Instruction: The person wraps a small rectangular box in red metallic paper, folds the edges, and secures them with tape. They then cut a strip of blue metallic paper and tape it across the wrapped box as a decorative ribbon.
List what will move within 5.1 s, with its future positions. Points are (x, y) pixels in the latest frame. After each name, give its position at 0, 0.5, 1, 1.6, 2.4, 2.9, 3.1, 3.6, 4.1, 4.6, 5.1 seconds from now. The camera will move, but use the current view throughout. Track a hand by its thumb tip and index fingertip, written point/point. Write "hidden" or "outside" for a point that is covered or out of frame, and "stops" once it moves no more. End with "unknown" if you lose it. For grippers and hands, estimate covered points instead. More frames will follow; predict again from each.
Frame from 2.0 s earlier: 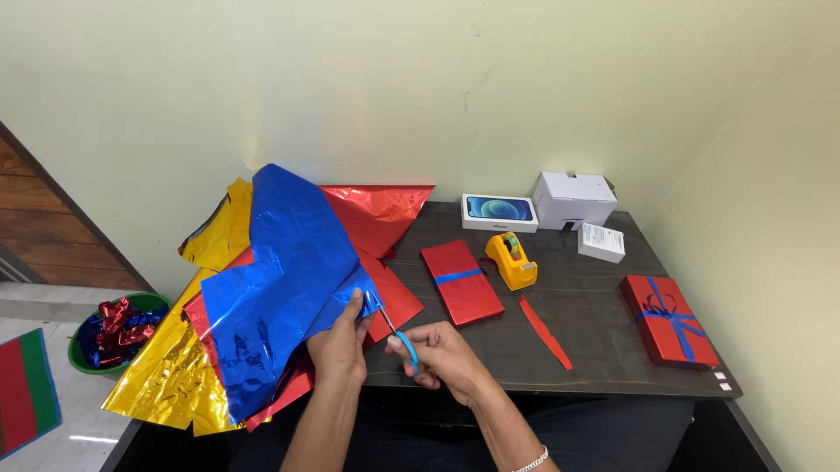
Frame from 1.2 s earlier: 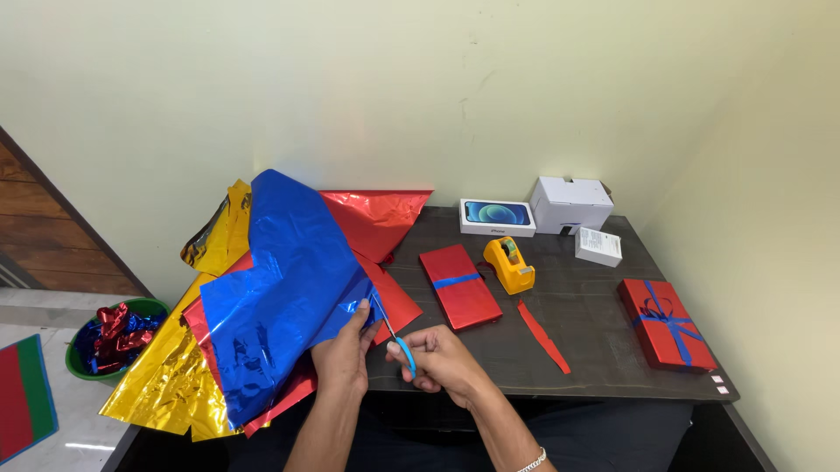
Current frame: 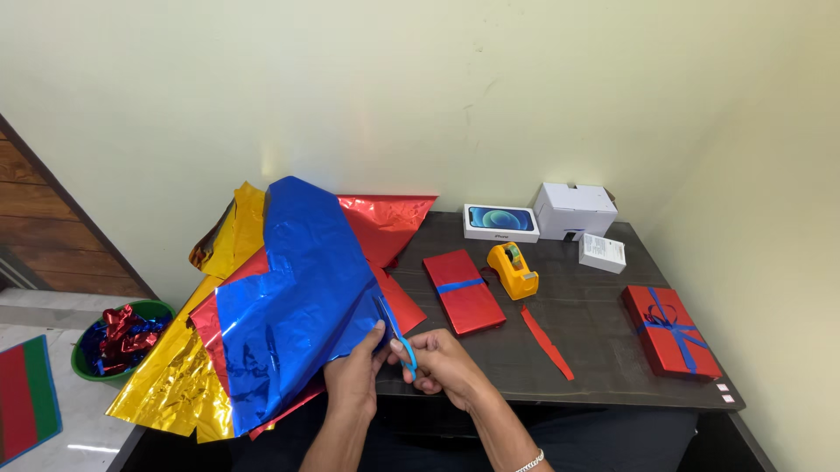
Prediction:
blue-handled scissors: (402, 340) (401, 337) (401, 335) (398, 330) (393, 322) (392, 314) stops
left hand: (380, 326)/(364, 318) (382, 327)/(366, 321) (382, 327)/(373, 328) (383, 330)/(373, 331) (386, 332)/(380, 336) (389, 333)/(379, 336) (388, 332)/(380, 336) (394, 343)/(394, 361) (361, 295)/(361, 298) (361, 299)/(362, 290) (366, 303)/(368, 293)
right hand: (394, 342)/(394, 364) (392, 342)/(395, 363) (392, 335)/(392, 357) (390, 328)/(406, 352) (383, 320)/(394, 344) (382, 313)/(401, 336) (382, 313)/(398, 335) (381, 315)/(395, 335) (380, 318)/(395, 338) (377, 319)/(394, 339) (377, 312)/(407, 330)

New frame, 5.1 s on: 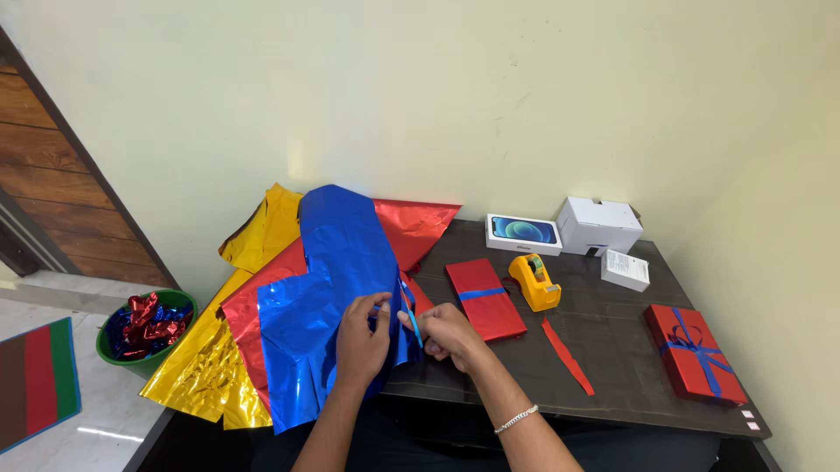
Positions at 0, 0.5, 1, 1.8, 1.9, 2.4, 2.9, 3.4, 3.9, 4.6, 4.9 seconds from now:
left hand: (387, 305)/(388, 296) (413, 328)/(396, 303) (393, 359)/(395, 316) (391, 355)/(400, 320) (392, 356)/(401, 321) (395, 358)/(402, 324) (395, 362)/(403, 329) (395, 364)/(403, 330) (398, 364)/(405, 332) (399, 369)/(407, 335) (398, 372)/(408, 337)
right hand: (397, 315)/(425, 335) (408, 312)/(429, 332) (405, 316)/(422, 343) (405, 315)/(420, 341) (405, 314)/(420, 340) (404, 314)/(420, 340) (396, 308)/(424, 335) (395, 306)/(413, 333) stops

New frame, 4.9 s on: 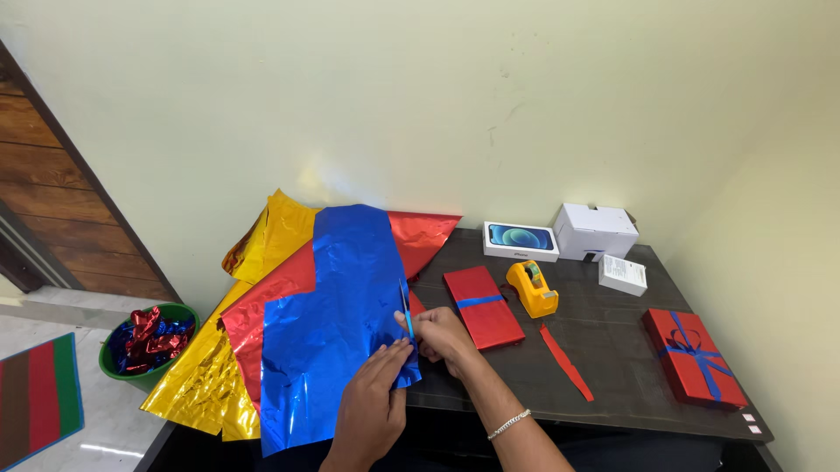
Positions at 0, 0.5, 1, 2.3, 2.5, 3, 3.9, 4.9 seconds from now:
blue metallic paper sheet: (339, 324) (344, 326) (346, 331) (348, 339) stops
blue-handled scissors: (407, 313) (410, 311) (412, 314) (414, 329) stops
left hand: (399, 380)/(409, 344) (404, 391)/(416, 353) (398, 401)/(418, 352) (390, 326)/(376, 309) (394, 322)/(384, 303) (401, 330)/(390, 326) (422, 367)/(398, 332) (415, 359)/(400, 350)
right hand: (395, 313)/(408, 339) (398, 311)/(422, 335) (400, 315)/(413, 338) (399, 331)/(418, 351) stops

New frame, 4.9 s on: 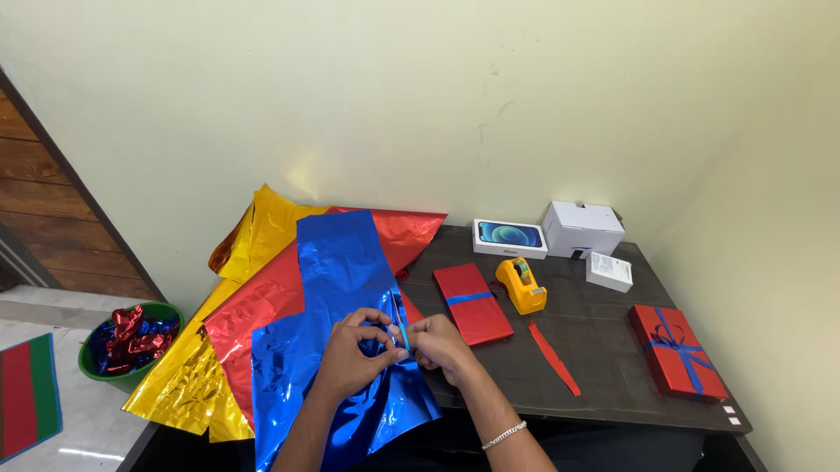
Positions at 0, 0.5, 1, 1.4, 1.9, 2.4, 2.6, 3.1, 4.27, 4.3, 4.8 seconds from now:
blue metallic paper sheet: (337, 341) (337, 341) (340, 340) (340, 340) (342, 342) (345, 347) (345, 350) (346, 360) stops
blue-handled scissors: (402, 326) (401, 324) (404, 321) (403, 321) (403, 314) (404, 313) (403, 315) (402, 313) (410, 311) stops
left hand: (405, 359)/(390, 350) (406, 363)/(394, 353) (407, 358)/(398, 350) (407, 357)/(398, 352) (409, 360)/(400, 353) (414, 374)/(404, 363) (416, 375)/(405, 366) (421, 390)/(407, 382) (427, 414)/(412, 393) (427, 413)/(411, 389) (412, 364)/(390, 331)
right hand: (389, 327)/(406, 349) (389, 327)/(405, 350) (391, 323)/(408, 343) (391, 321)/(406, 344) (391, 313)/(411, 334) (392, 308)/(409, 332) (392, 311)/(406, 336) (390, 311)/(410, 334) (397, 310)/(412, 331) stops

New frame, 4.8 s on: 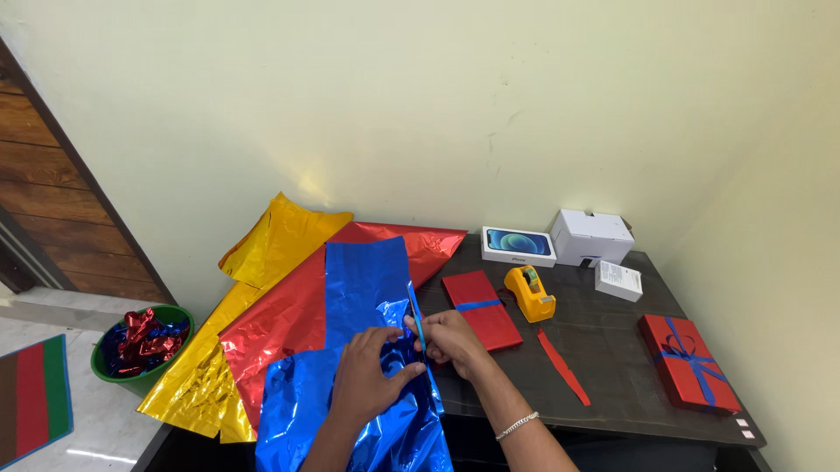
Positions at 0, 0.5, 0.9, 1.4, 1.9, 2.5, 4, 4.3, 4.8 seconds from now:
left hand: (420, 370)/(398, 337) (429, 364)/(402, 323) (427, 363)/(407, 324) (415, 366)/(404, 324) (412, 369)/(407, 329) (417, 374)/(406, 334) (422, 388)/(416, 346) (422, 390)/(416, 347) (424, 396)/(421, 353)

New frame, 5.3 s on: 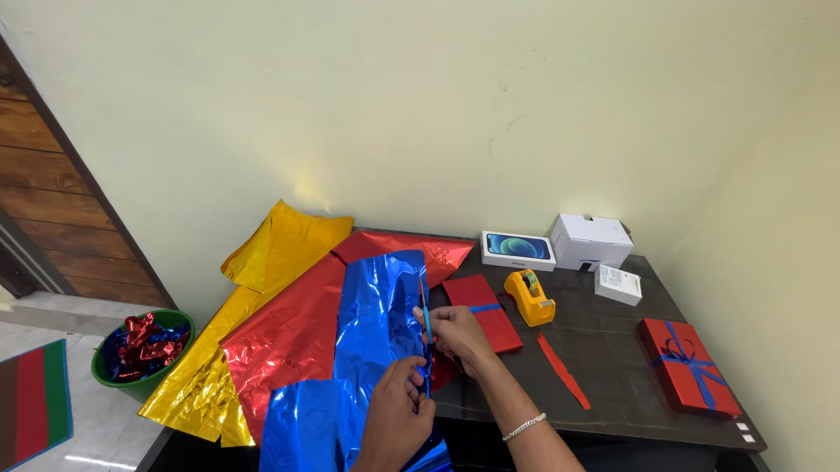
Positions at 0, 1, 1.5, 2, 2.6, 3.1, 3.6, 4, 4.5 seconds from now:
blue metallic paper sheet: (364, 388) (368, 388) (370, 389) (372, 388) (346, 369) (318, 323) (322, 312) stops
blue-handled scissors: (427, 311) (433, 304) (436, 297) (441, 293) (454, 305) (432, 341) (422, 323) (399, 327) (370, 296)
left hand: (425, 400)/(425, 363) (429, 410)/(431, 372) (431, 416)/(435, 377) (430, 418)/(436, 383) (406, 362)/(412, 337) (377, 281)/(382, 263) (419, 310)/(408, 298) (392, 316)/(392, 306) (380, 300)/(374, 288)
right hand: (416, 310)/(422, 332) (422, 302)/(428, 324) (425, 297)/(430, 316) (432, 293)/(433, 309) (445, 307)/(444, 316) (423, 352)/(429, 352) (426, 336)/(421, 324) (414, 350)/(418, 326) (451, 350)/(457, 326)

